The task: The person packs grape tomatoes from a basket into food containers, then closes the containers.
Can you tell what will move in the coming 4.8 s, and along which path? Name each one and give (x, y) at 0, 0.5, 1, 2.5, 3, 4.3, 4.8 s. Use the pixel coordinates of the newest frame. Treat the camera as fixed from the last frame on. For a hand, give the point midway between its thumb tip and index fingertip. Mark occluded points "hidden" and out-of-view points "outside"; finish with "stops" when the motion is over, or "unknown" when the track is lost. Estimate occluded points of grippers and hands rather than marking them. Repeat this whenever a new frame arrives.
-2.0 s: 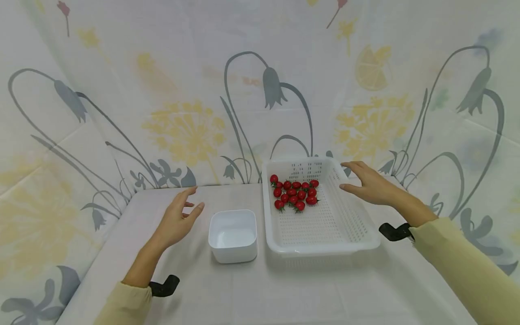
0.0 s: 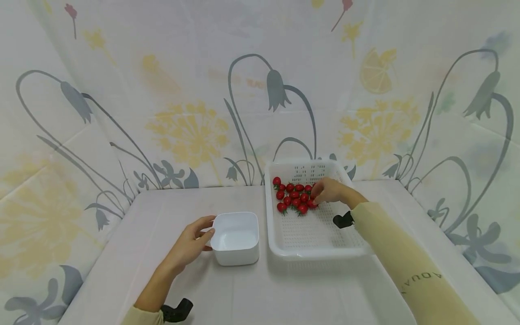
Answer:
red grape tomato: (312, 204) (311, 205) (312, 203) (288, 200) (266, 208) (226, 230) (226, 232)
right hand: (315, 199) (313, 204) (312, 203) (289, 200) (269, 209) (228, 232) (230, 233)

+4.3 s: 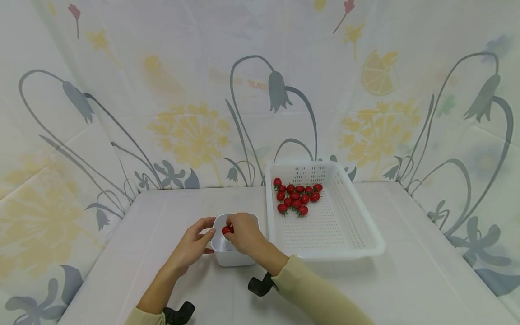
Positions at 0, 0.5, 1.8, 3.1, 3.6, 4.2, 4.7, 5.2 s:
right hand: (229, 232) (230, 233) (234, 223) (299, 195) (303, 207) (304, 212) (299, 207) (298, 200)

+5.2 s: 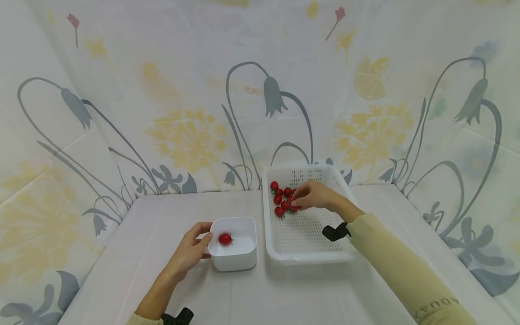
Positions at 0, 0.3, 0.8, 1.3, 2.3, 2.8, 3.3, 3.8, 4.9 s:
red grape tomato: (293, 206) (292, 206) (285, 207) (268, 212) (234, 226) (226, 236) (222, 241) (220, 250) (224, 249)
right hand: (295, 202) (293, 202) (285, 205) (270, 210) (236, 225) (228, 236) (226, 244) (224, 247) (237, 231)

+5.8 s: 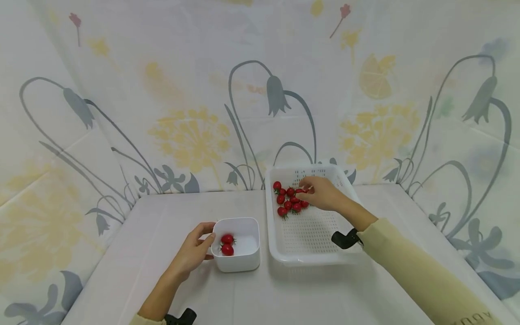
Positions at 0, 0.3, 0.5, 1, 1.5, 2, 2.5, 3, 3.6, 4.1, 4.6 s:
red grape tomato: (314, 201) (314, 201) (314, 201) (314, 201) (314, 201) (316, 204) (312, 200) (307, 194) (301, 193) (290, 197) (276, 208)
right hand: (300, 192) (310, 190) (315, 190) (318, 195) (316, 199) (314, 203) (312, 197) (307, 191) (303, 190) (292, 196) (278, 205)

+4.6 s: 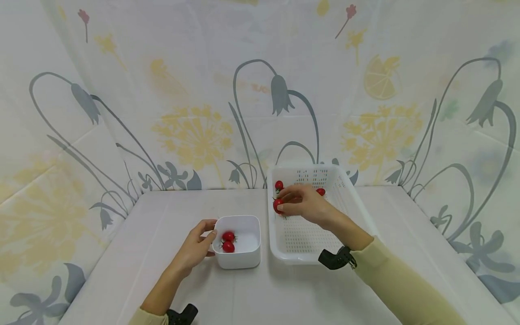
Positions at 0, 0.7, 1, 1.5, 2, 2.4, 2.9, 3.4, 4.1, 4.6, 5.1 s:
red grape tomato: (279, 206) (251, 221) (241, 230) (232, 239) (220, 248) hidden hidden hidden hidden hidden hidden
right hand: (280, 204) (252, 220) (241, 229) (229, 241) (223, 249) (224, 251) (227, 249) (236, 232) (279, 206) (302, 193) (312, 191)

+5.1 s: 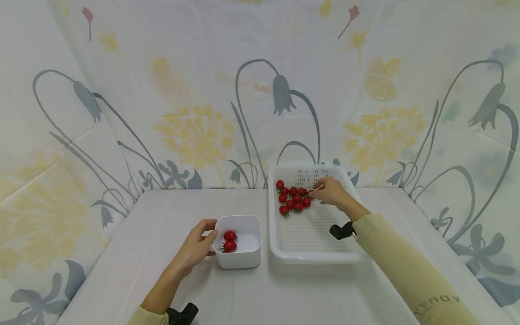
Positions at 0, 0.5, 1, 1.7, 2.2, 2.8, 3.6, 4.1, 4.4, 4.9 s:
red grape tomato: (306, 202) (306, 202) (306, 202) (306, 203) (302, 196) (295, 191) (283, 195) (264, 211) (255, 217) (241, 227)
right hand: (313, 191) (313, 197) (309, 198) (306, 203) (302, 195) (296, 188) (284, 193) (267, 210) (257, 217) (242, 228)

